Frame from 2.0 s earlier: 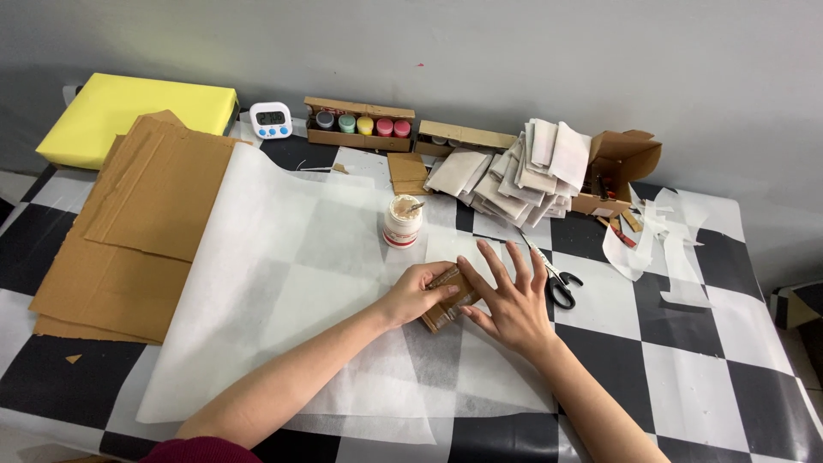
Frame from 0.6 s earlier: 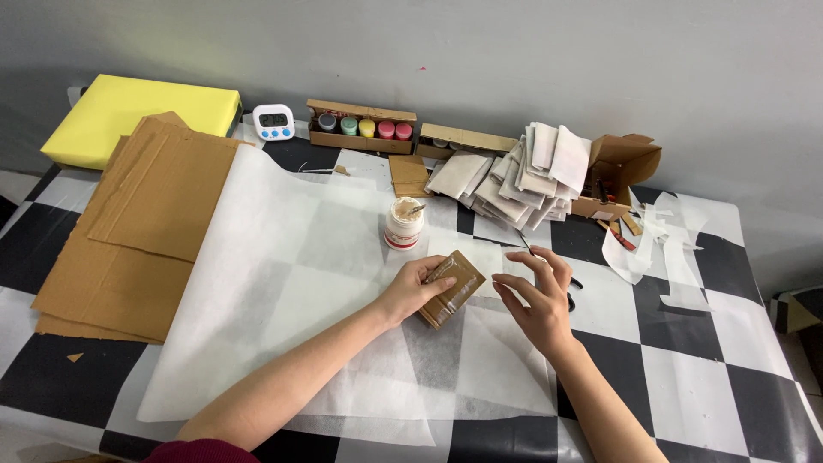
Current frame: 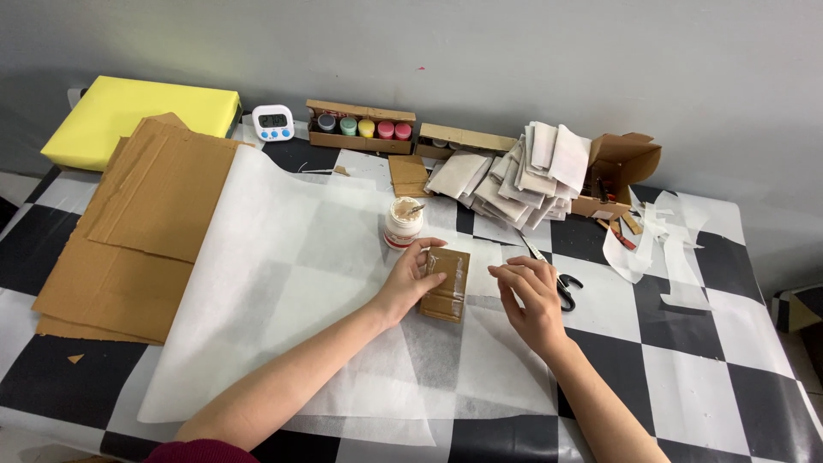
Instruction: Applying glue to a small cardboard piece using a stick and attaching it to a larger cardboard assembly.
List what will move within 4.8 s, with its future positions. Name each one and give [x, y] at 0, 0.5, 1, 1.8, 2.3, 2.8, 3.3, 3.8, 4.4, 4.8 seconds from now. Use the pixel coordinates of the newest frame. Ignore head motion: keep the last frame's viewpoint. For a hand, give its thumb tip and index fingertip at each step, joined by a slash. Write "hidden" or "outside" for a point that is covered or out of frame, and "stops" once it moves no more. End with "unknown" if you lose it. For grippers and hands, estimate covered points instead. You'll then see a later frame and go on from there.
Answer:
small taped cardboard piece: [445, 284] [437, 312] stops
white glue jar with red label: [404, 224] [404, 224] [416, 234] [441, 272] [442, 282] [444, 284] [448, 289] [449, 295] [435, 265] [409, 222]
wooden glue applicator stick: [417, 210] [417, 210] [437, 230] [497, 294] [477, 302] [483, 298] [483, 300] [489, 298] [513, 275] [524, 268]
left hand: [447, 282]/[446, 245] [435, 252]/[427, 226] [435, 255]/[417, 215] [433, 252]/[445, 249] [426, 249]/[441, 268] [432, 248]/[443, 275] [440, 254]/[446, 273] [442, 259]/[445, 276] [416, 240]/[434, 251] [427, 249]/[402, 207]
right hand: [503, 279]/[491, 273] [500, 276]/[499, 279] [487, 291]/[494, 263] [518, 309]/[513, 301] [495, 336]/[483, 320] [503, 321]/[495, 310] [496, 305]/[484, 303] [510, 282]/[491, 295] [534, 267]/[522, 269] [552, 263]/[539, 264]

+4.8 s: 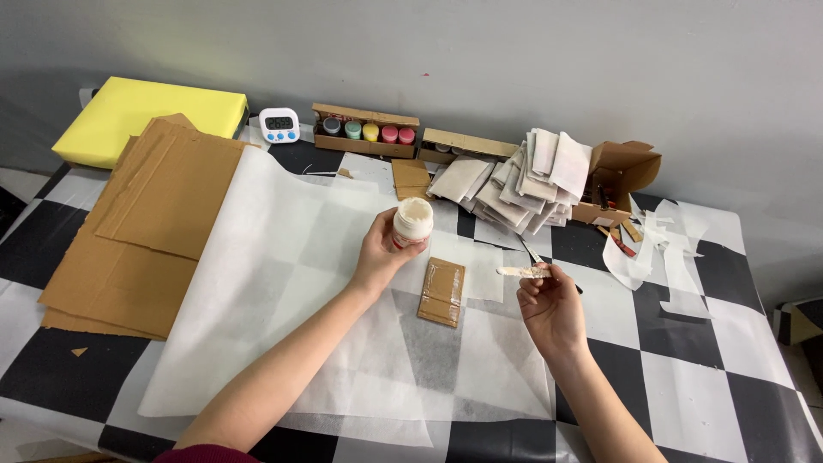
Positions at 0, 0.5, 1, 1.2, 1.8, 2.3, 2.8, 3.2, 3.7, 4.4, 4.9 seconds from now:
wooden glue applicator stick: [525, 271] [500, 263] [491, 268] [492, 268] [495, 263] [481, 276] [474, 276] [482, 272] [473, 304] stops
left hand: [429, 251]/[405, 209] [419, 249]/[410, 216] [429, 258]/[434, 245] [427, 267]/[427, 246] [452, 292]/[449, 261] [455, 296]/[456, 260] [455, 294]/[454, 259] [453, 292]/[453, 260] [444, 276]/[448, 256] stops
right hand: [553, 267]/[540, 267] [532, 269]/[516, 261] [522, 273]/[506, 264] [523, 273]/[507, 263] [535, 272]/[520, 260] [497, 294]/[490, 281] [494, 294]/[481, 289] [501, 288]/[493, 278] [501, 306]/[495, 305] [498, 307]/[488, 310] [506, 306]/[497, 311]

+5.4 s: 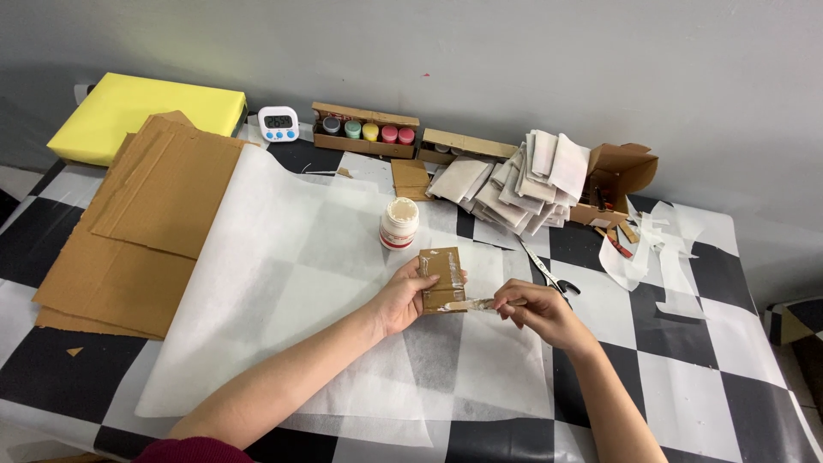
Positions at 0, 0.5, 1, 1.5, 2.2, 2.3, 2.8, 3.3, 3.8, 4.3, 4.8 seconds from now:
wooden glue applicator stick: [475, 305] [494, 237] [410, 182] [413, 205] stops
left hand: [442, 275]/[445, 259] [446, 274]/[449, 254] [450, 279]/[449, 252] [453, 279]/[453, 253] [451, 283]/[456, 250] [450, 286]/[458, 254] [450, 283]/[463, 255] [450, 283]/[458, 251] [456, 278]/[467, 256] [450, 276]/[459, 252] [449, 277]/[460, 256]
right hand: [502, 306]/[494, 310] [527, 242]/[506, 239] [426, 178]/[411, 178] [404, 194]/[398, 172] [466, 287]/[462, 258] [457, 290]/[452, 257] [452, 296]/[446, 259] [469, 287]/[460, 255] [442, 296]/[435, 259] [455, 290]/[454, 256] [448, 293]/[450, 257]

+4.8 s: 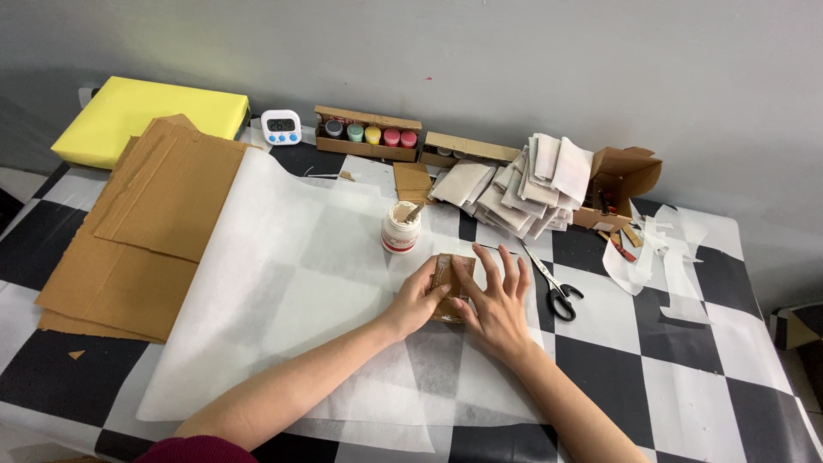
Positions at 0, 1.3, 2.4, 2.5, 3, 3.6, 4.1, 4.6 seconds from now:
small taped cardboard piece: [450, 288] [441, 268] [429, 261] [429, 261] [431, 263] [430, 267] [428, 261] [441, 271]
left hand: [451, 284]/[462, 262] [440, 268]/[439, 247] [440, 259]/[438, 252] [440, 258]/[437, 252] [441, 262]/[437, 250] [443, 268]/[440, 255] [438, 262]/[434, 254] [460, 269]/[452, 254]
right hand: [451, 300]/[452, 263] [464, 308]/[494, 242] [464, 302]/[451, 284] [464, 303]/[448, 287] [463, 294]/[453, 269] [459, 294]/[459, 262] [450, 311]/[441, 290] [471, 293]/[497, 248]

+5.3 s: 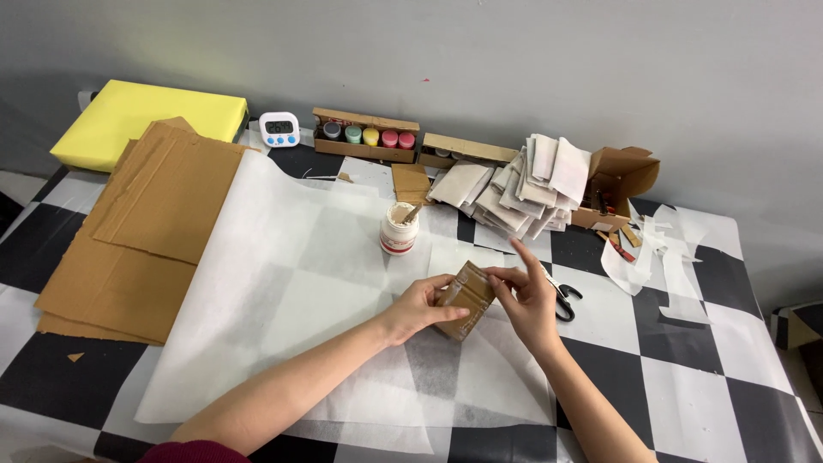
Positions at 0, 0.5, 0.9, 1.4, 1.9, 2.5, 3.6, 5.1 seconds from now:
small taped cardboard piece: [463, 301] [447, 288] [446, 291] [446, 293] [457, 306] [470, 297] [465, 274] [463, 269]
left hand: [473, 318]/[476, 285] [461, 290]/[460, 272] [461, 294]/[461, 278] [463, 295]/[461, 281] [469, 313]/[472, 274] [447, 272]/[440, 235] [426, 259]/[436, 243] [424, 256]/[435, 245]
right hand: [490, 281]/[512, 237] [475, 293]/[467, 270] [476, 301]/[465, 286] [477, 300]/[463, 279] [481, 320]/[462, 269] [499, 316]/[498, 259] [486, 296]/[490, 254] [486, 297]/[478, 273]

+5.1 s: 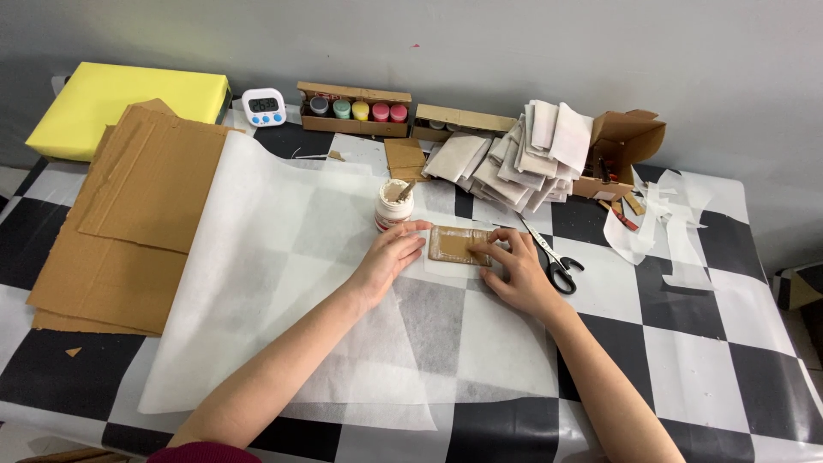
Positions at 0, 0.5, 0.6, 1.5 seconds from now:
left hand: [419, 234]/[430, 222] [428, 248]/[438, 234] [425, 240]/[437, 229] [415, 233]/[427, 225]

